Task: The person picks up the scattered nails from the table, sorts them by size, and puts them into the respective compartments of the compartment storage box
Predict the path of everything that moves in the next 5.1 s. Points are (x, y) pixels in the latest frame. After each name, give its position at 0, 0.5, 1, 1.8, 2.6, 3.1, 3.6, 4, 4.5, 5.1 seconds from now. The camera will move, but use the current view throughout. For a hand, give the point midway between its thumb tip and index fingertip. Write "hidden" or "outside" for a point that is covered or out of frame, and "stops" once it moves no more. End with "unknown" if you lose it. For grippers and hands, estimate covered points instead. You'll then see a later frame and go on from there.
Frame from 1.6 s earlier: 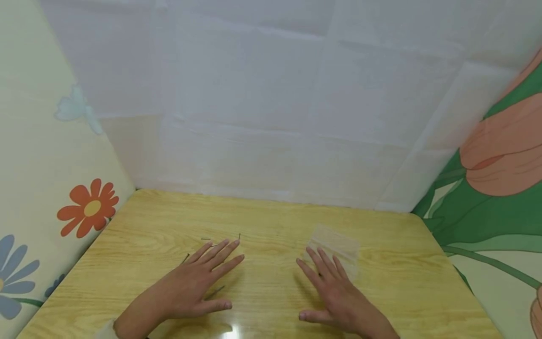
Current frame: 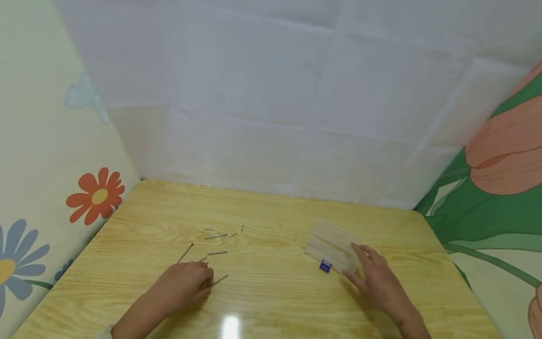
medium dark nail: (219, 281) (219, 281) (219, 280) (220, 282) (243, 273) (275, 264) (294, 259) (304, 251) (305, 256) (305, 256)
left hand: (199, 290) (195, 287) (197, 286) (197, 285) (219, 274) (252, 261) (272, 255) (285, 249) (289, 247) (261, 255)

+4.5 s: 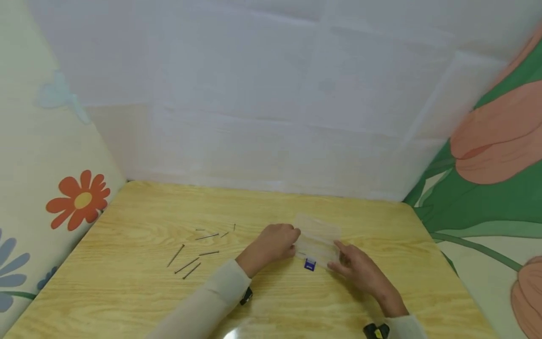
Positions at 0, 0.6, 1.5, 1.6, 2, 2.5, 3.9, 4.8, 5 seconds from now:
medium dark nail: (191, 271) (191, 271) (191, 271) (191, 271) (193, 269) (194, 275) (248, 254) (301, 244) (302, 245)
left hand: (282, 244) (254, 253) (182, 269) (177, 272) (175, 278) (171, 281) (226, 256) (282, 243) (284, 244)

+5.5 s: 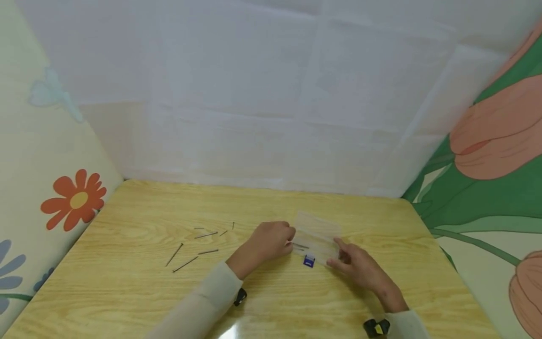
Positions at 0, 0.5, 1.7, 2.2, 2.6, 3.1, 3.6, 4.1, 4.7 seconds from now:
medium dark nail: (208, 251) (208, 251) (208, 251) (212, 250) (214, 250) (227, 249) (253, 251) (276, 248) (295, 246)
left hand: (281, 243) (260, 247) (194, 251) (192, 252) (193, 251) (208, 251) (238, 252) (260, 249) (280, 247)

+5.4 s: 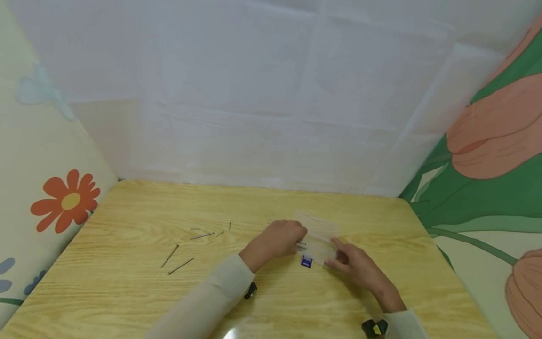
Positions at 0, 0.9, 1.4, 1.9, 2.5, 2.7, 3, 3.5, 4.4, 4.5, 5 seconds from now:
long dark nail: (181, 266) (181, 266) (181, 266) (181, 266) (181, 266) (181, 266) (181, 266) (183, 264) (185, 266) (185, 267) (203, 261)
left hand: (286, 244) (271, 247) (238, 247) (198, 250) (172, 260) (168, 265) (165, 269) (164, 272) (162, 275) (163, 275) (180, 265)

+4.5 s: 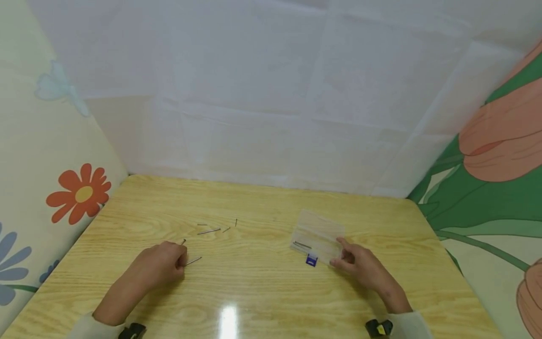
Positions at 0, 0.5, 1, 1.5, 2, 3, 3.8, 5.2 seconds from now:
long dark nail: (192, 262) (209, 256) (242, 246) (271, 243) (297, 238) (309, 236) stops
left hand: (170, 269) (187, 260) (218, 248) (249, 245) (272, 238) (291, 231) (271, 233) (184, 239)

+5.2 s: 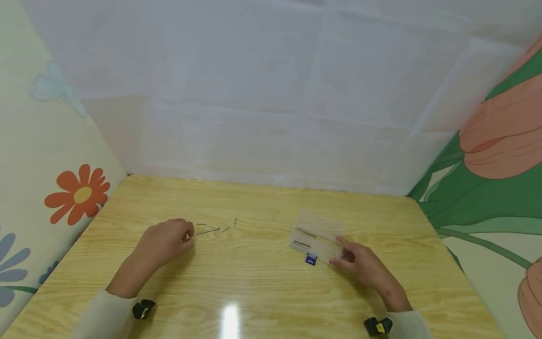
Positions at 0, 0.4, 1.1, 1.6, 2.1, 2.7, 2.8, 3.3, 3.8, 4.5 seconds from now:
long dark nail: (176, 248) (176, 248) (180, 244) (180, 246) (181, 247) (199, 243) (203, 243) (222, 237) (245, 234) (276, 232)
left hand: (182, 239) (170, 246) (163, 251) (163, 253) (164, 255) (180, 250) (183, 249) (205, 242) (231, 237) (259, 233)

